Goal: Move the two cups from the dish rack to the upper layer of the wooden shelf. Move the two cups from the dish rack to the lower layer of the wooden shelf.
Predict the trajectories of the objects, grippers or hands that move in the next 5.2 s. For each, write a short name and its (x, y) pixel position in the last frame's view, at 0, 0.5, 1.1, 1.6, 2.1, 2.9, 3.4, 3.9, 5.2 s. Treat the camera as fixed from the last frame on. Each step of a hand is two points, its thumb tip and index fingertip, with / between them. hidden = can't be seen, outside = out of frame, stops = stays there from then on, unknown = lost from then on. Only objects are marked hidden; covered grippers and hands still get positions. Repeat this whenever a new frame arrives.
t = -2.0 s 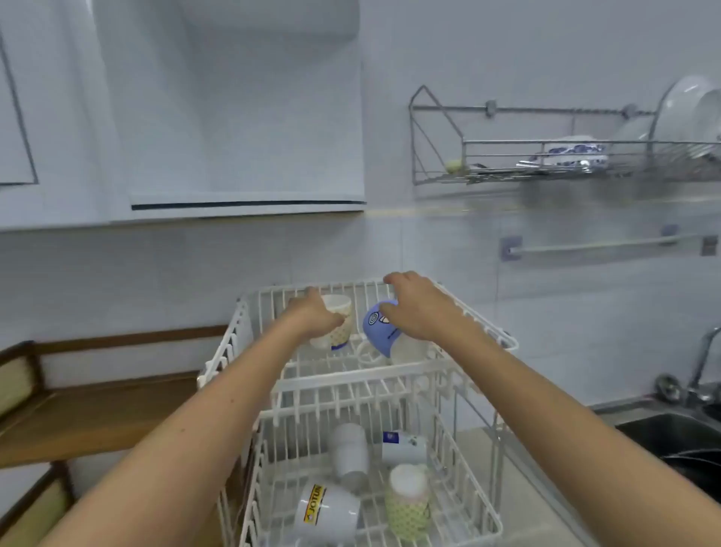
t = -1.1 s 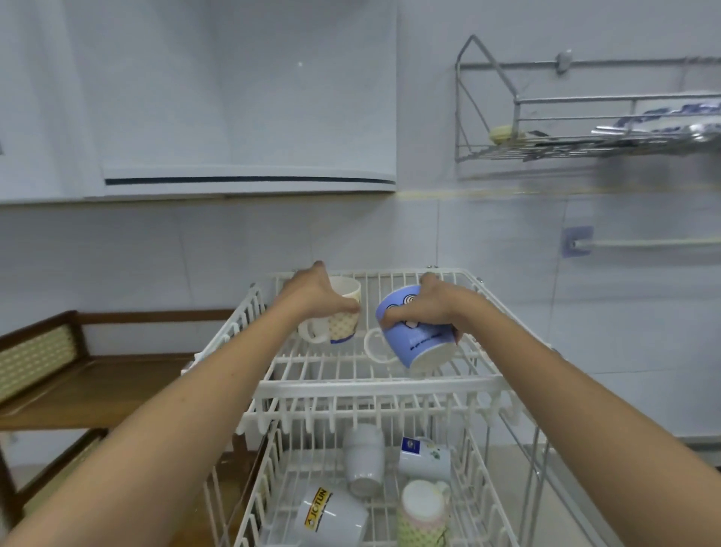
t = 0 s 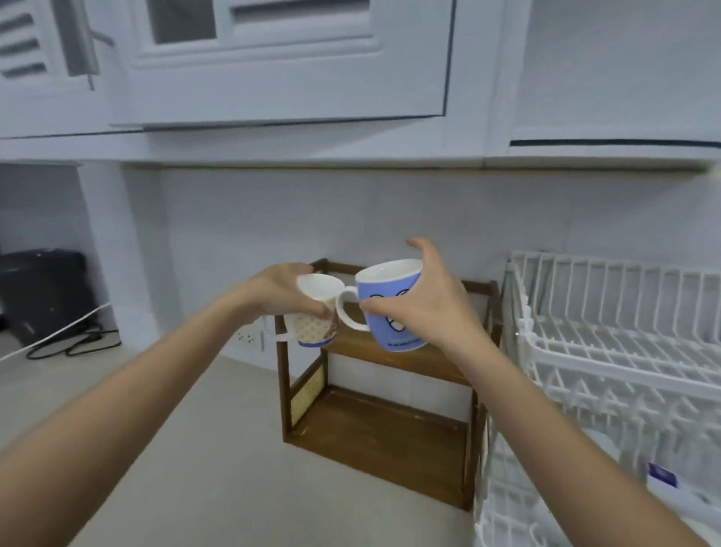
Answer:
cream Eiffel Tower mug: (314, 311) (334, 299) (341, 305) (340, 304) stops
white Jotun mug with handle: (586, 520) (586, 520) (586, 520) (586, 520) (586, 520) (592, 521) (570, 504) (615, 512) (333, 406)
green patterned mug: outside outside outside outside outside outside outside outside (376, 427)
left hand: (333, 313)/(322, 284) (342, 305)/(337, 271) (352, 304)/(337, 282) (351, 306)/(334, 277) (371, 375)/(369, 338) (605, 535)/(563, 503) (601, 488)/(528, 499) (659, 530)/(583, 482) (347, 423)/(323, 387)
right hand: (362, 301)/(405, 238) (372, 303)/(415, 276) (366, 302)/(407, 279) (367, 305)/(409, 278) (403, 367)/(431, 325) outside/(670, 525) outside/(657, 535) outside (357, 423)/(399, 409)

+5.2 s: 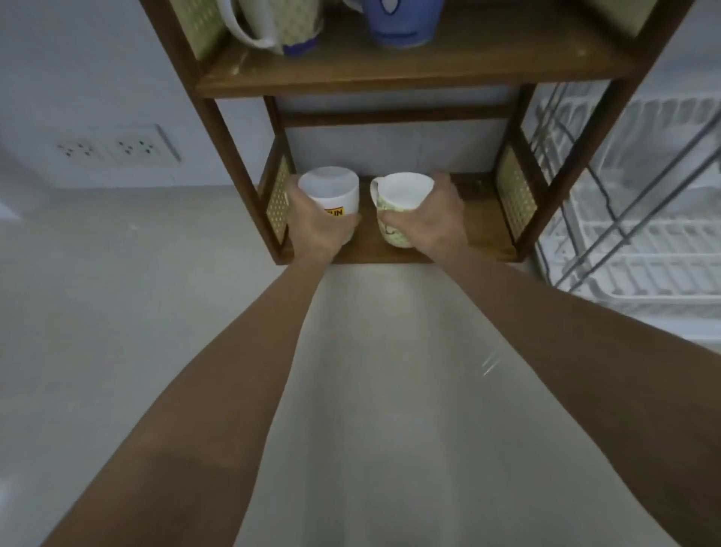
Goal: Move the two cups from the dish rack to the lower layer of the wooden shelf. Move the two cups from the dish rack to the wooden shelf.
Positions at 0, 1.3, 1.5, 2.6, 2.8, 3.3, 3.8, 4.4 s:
white Jotun cup with broken handle: (695, 163) (695, 163) (695, 163) (668, 153) (702, 147) outside (475, 336) (418, 176)
left hand: (360, 216)/(305, 179) (652, 336)/(714, 279) outside (707, 165)/(635, 132) outside/(669, 123) outside (557, 365)/(403, 262) (479, 200)/(359, 133)
right hand: (377, 211)/(426, 176) outside outside outside outside outside (613, 264)/outside outside

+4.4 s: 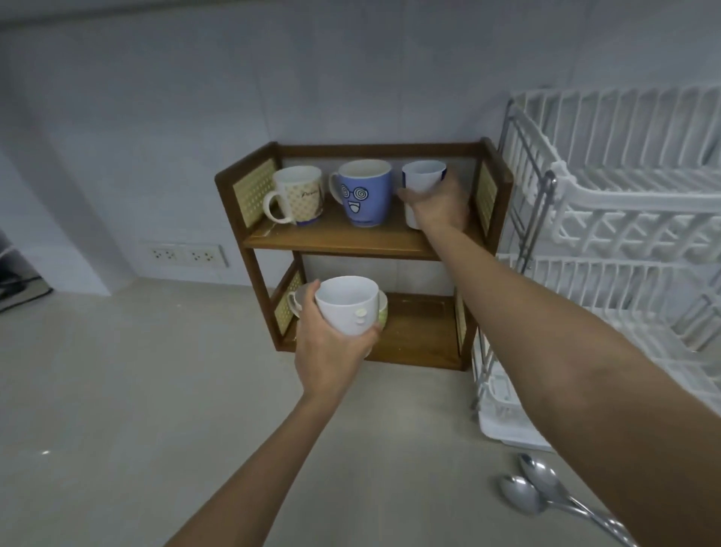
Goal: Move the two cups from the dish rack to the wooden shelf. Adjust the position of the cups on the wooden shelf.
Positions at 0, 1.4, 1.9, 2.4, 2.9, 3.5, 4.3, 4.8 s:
cream Eiffel Tower mug: (299, 195) (299, 195) (299, 195) (299, 195) (299, 195) (313, 204) (327, 204) (322, 200)
blue cartoon face mug: (365, 193) (365, 193) (365, 193) (365, 193) (365, 193) (374, 198) (396, 204) (398, 203)
white Jotun cup with broken handle: (347, 306) (425, 305) (430, 307) (425, 305) (423, 309) stops
left hand: (384, 322)/(319, 279) (442, 315)/(415, 278) (445, 320)/(418, 282) (428, 330)/(410, 288) (292, 197)/(299, 184) (323, 180)/(302, 175) (315, 185)/(318, 160) (365, 180)/(359, 141)
right hand: (396, 185)/(436, 171) (402, 418)/(433, 393) (402, 417)/(433, 392) (400, 416)/(429, 390) (355, 264)/(370, 241) (342, 178)/(373, 149) (355, 191)/(377, 160) (414, 158)/(429, 161)

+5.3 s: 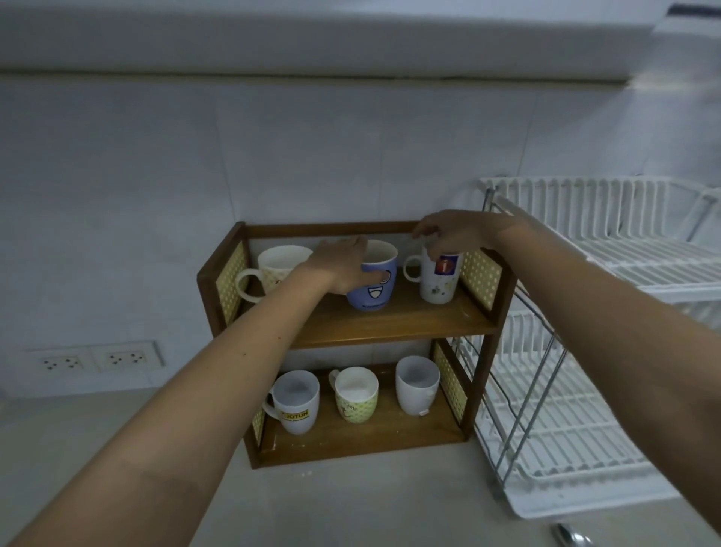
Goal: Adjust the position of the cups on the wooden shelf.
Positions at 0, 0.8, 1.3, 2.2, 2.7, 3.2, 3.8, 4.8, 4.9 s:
blue cartoon face mug: (372, 276) (372, 275) (370, 292) stops
tall white mug with blue label: (440, 273) (436, 273) (435, 288) stops
left hand: (389, 272)/(365, 238) (385, 273)/(362, 229) (293, 398)/(305, 382) (297, 423)/(302, 365) (297, 415)/(304, 360) (304, 420)/(309, 359) (376, 532)/(346, 494) stops
right hand: (428, 256)/(415, 233) (429, 270)/(418, 234) (384, 393)/(379, 388) (342, 407)/(361, 364) (368, 411)/(352, 366) (369, 412)/(350, 363) (415, 395)/(401, 356) (400, 391)/(416, 355) (411, 394)/(414, 356)

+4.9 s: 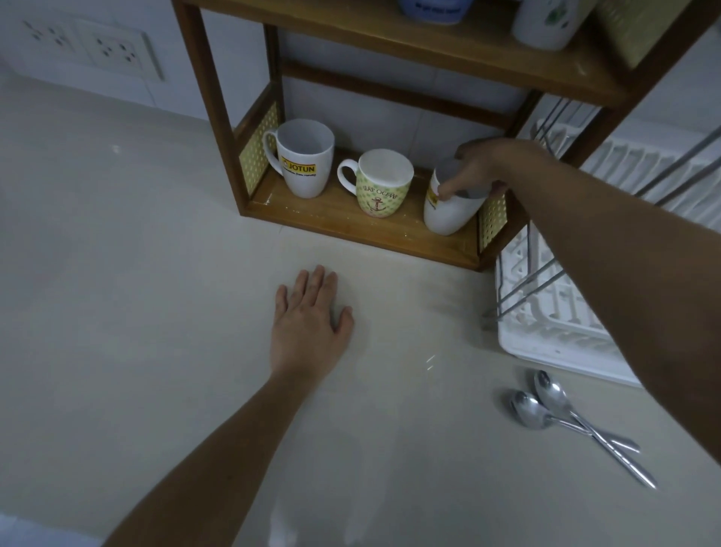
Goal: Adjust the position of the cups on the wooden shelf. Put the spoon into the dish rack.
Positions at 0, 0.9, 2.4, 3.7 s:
metal spoon: (590, 429) (590, 429) (590, 429) (571, 432)
metal spoon: (572, 426) (572, 426) (572, 426) (490, 440)
left hand: (344, 304)/(328, 268) (349, 307)/(332, 265) (427, 425)/(437, 398) (531, 440)/(521, 420)
right hand: (439, 195)/(462, 158) (442, 204)/(441, 150) (508, 434)/(527, 392) (609, 466)/(611, 463)

